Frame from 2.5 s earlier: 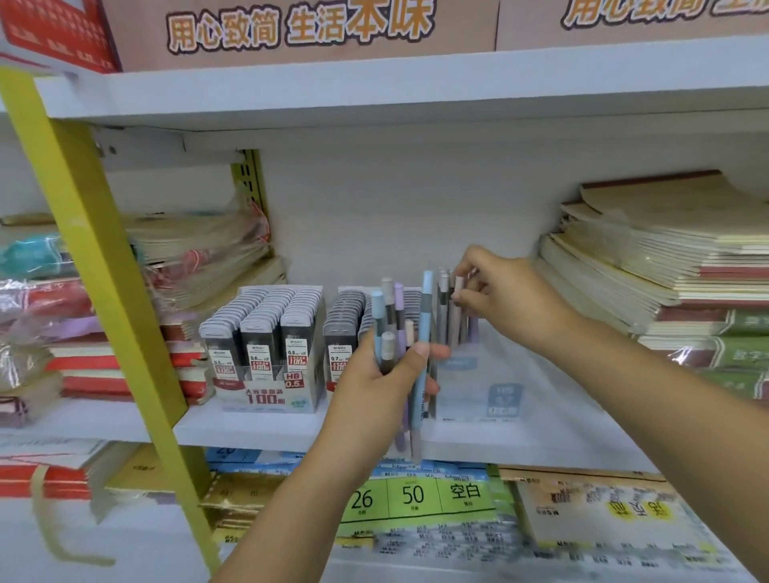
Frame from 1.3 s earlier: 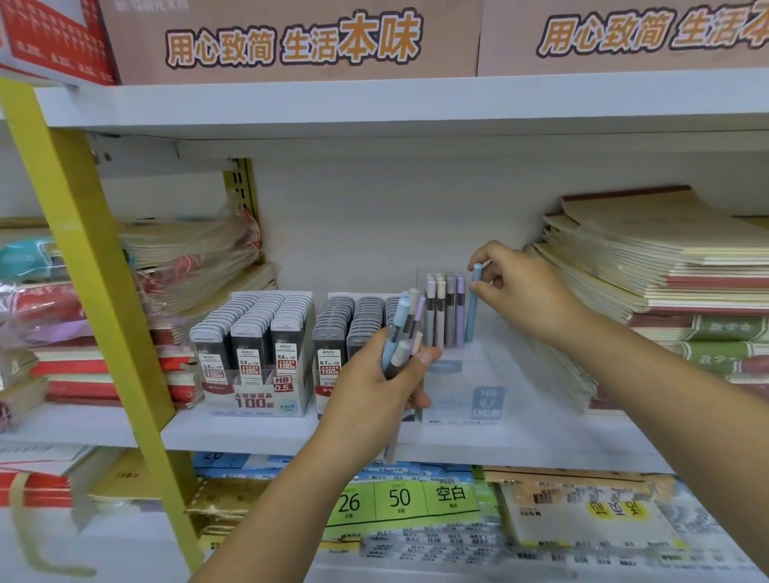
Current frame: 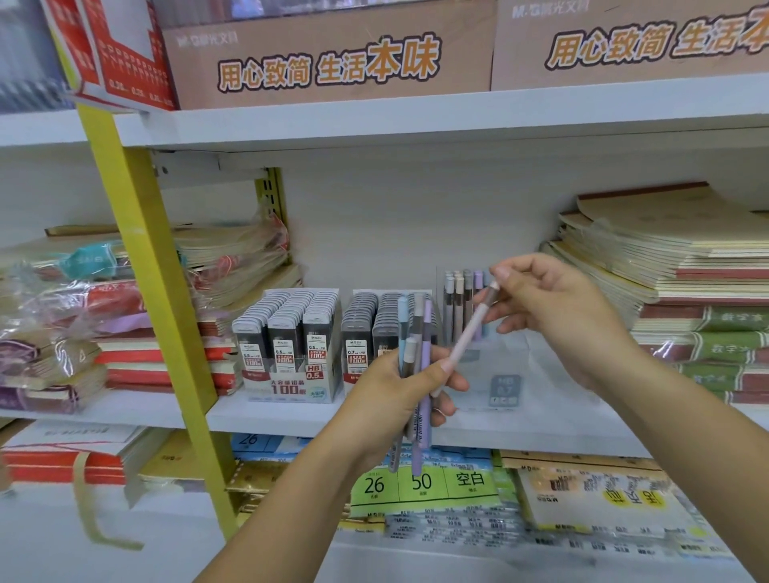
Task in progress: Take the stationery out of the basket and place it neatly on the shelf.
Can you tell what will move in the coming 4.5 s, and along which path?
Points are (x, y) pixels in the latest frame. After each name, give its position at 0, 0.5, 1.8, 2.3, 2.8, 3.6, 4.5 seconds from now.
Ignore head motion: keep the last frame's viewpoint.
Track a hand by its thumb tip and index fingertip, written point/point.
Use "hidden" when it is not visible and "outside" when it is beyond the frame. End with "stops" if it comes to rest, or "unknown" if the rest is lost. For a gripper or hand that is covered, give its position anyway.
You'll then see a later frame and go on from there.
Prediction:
bunch of pastel pens: (412, 379) (395, 377) (413, 381) (402, 375) (405, 375) (409, 388) (408, 380)
pale pink pen: (469, 333) (482, 301) hidden (456, 310) stops
lilac pen: (422, 387) (404, 389) (446, 359) (485, 300) (482, 311) stops
light blue pen: hidden hidden (427, 375) (415, 371) (417, 370) (489, 313) (492, 304)
lilac pen: hidden hidden hidden hidden hidden (416, 412) (414, 396)
left hand: (446, 361)/(454, 369) (426, 354)/(429, 368) (441, 352)/(455, 369) (426, 344)/(439, 358) (434, 344)/(450, 357) (440, 352)/(463, 360) (434, 354)/(447, 358)
right hand: (495, 271)/(489, 274) (486, 282)/(487, 265) (463, 307)/(461, 295) (489, 274)/(490, 265) (477, 289)/(487, 279) (508, 264)/(508, 248) (489, 281)/(496, 266)

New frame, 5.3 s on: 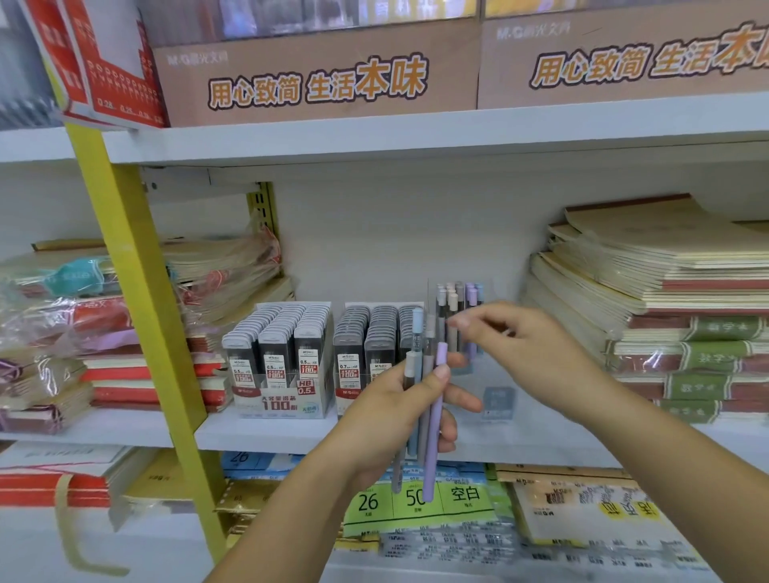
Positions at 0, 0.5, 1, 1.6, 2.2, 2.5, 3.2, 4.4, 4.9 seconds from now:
bunch of pastel pens: (418, 397) (409, 409) (397, 407) (393, 407) (393, 414) (409, 409) (386, 407) (401, 405) hidden
lilac pen: (434, 421) (453, 374) (484, 322) (476, 323) stops
grey pen: hidden hidden hidden (402, 398) (407, 404) (428, 394) (471, 314) hidden (462, 323)
light blue pen: hidden (411, 399) (399, 389) (393, 392) (391, 402) (412, 394) (391, 383) (412, 375) (510, 298)
grey pen: hidden (397, 436) (385, 438) (384, 437) (382, 439) (402, 434) (379, 436) (394, 426) (408, 385)
left hand: (447, 364)/(469, 359) (441, 381)/(460, 381) (420, 375)/(441, 382) (415, 379)/(433, 373) (419, 384)/(438, 369) (442, 373)/(461, 374) (409, 379)/(421, 382) (426, 368)/(450, 371) (432, 367)/(452, 354)
right hand: (456, 320)/(444, 324) (463, 327)/(457, 302) (482, 307)/(480, 285) (476, 307)/(475, 289) (472, 304)/(470, 285) (427, 348)/(420, 327) (469, 293)/(470, 281) (437, 317)/(426, 301) (518, 257)/(517, 242)

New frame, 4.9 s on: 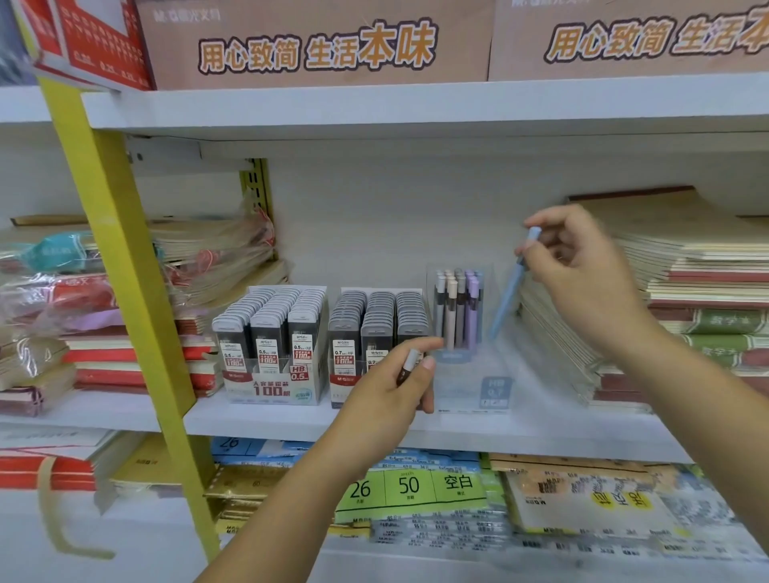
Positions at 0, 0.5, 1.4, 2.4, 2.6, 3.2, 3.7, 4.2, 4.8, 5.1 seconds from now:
light blue pen: (513, 285) (488, 312) (482, 311) stops
grey pen: (405, 373) (409, 376) (417, 423) (495, 281) (474, 309) (463, 316) hidden hidden hidden hidden
left hand: (430, 355)/(452, 341) (434, 357)/(453, 338) (442, 384)/(468, 389) (430, 372)/(430, 329) (430, 375)/(436, 343) (425, 374)/(433, 346) (404, 522)/(411, 491) outside outside outside
right hand: (523, 243)/(523, 227) (490, 288)/(486, 278) (468, 342)/(451, 328) (510, 252)/(511, 225) (477, 285)/(470, 264) (469, 296)/(465, 284) (551, 478)/(543, 463) outside outside outside

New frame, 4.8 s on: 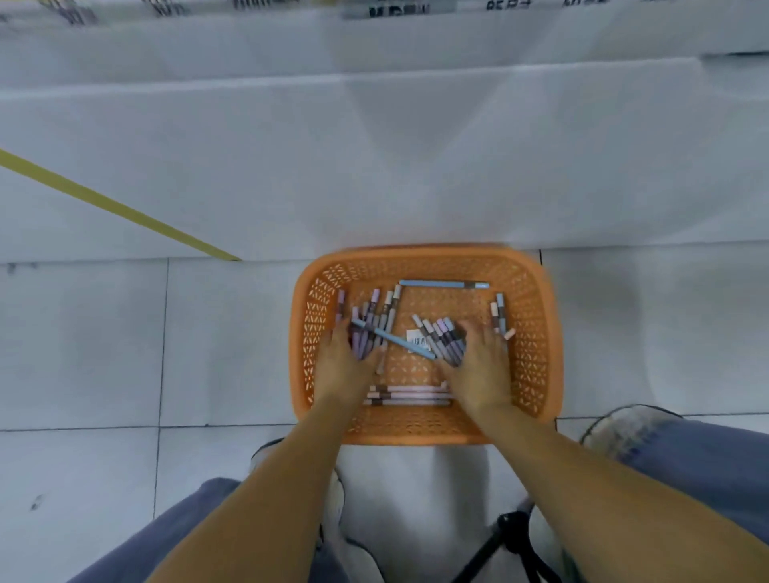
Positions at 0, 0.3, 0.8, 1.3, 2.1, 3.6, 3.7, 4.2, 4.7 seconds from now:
left hand: (381, 345)/(347, 316) (386, 344)/(353, 297) (391, 342)/(344, 290) (381, 337)/(355, 295) (408, 325)/(399, 331) unknown
right hand: (437, 360)/(458, 322) (441, 349)/(448, 341) (444, 349)/(444, 320) (438, 347)/(461, 317) (451, 331)/(447, 319) unknown

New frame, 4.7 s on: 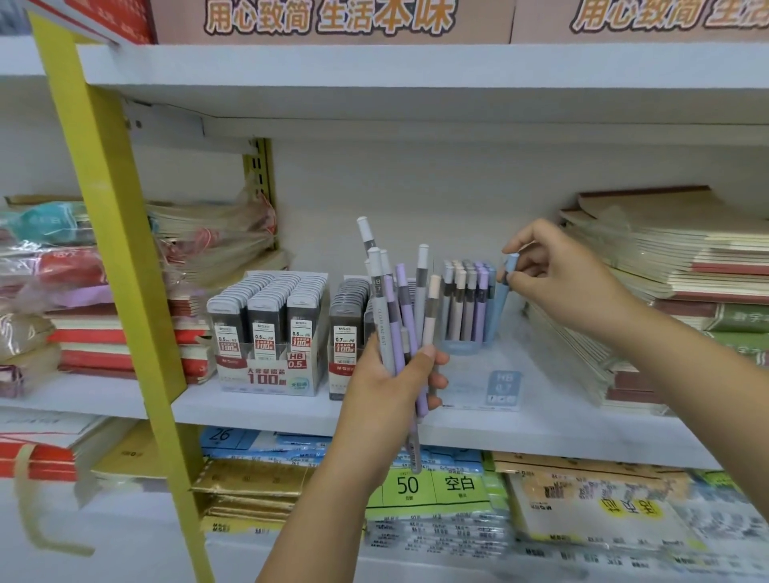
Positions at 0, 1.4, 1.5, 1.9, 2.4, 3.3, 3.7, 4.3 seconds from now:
second bunch of pastel pens: (399, 340) (399, 342) (398, 342) (399, 344) (392, 343) (383, 350) (379, 347) (378, 346)
light blue pen: (501, 297) (490, 310) stops
pale pink pen: (428, 334) (492, 281) (482, 296) (471, 302) (459, 307) stops
grey pen: (419, 303) (424, 311) (424, 312) (426, 315) (423, 314) (485, 258) (452, 307) (446, 304)
lilac pen: (412, 339) (411, 348) (411, 348) (411, 349) (407, 351) (400, 348) stops
left hand: (426, 346)/(426, 339) (423, 354)/(425, 352) (423, 356)/(427, 354) (422, 357)/(429, 358) (420, 359)/(424, 355) (414, 352)/(416, 346) stops
right hand: (501, 274)/(505, 257) (503, 246)/(502, 227) (485, 268)/(482, 250) (473, 277)/(469, 262) (460, 284)/(462, 272) (494, 226)/(515, 206) (454, 287)/(467, 278) (440, 270)/(454, 262)

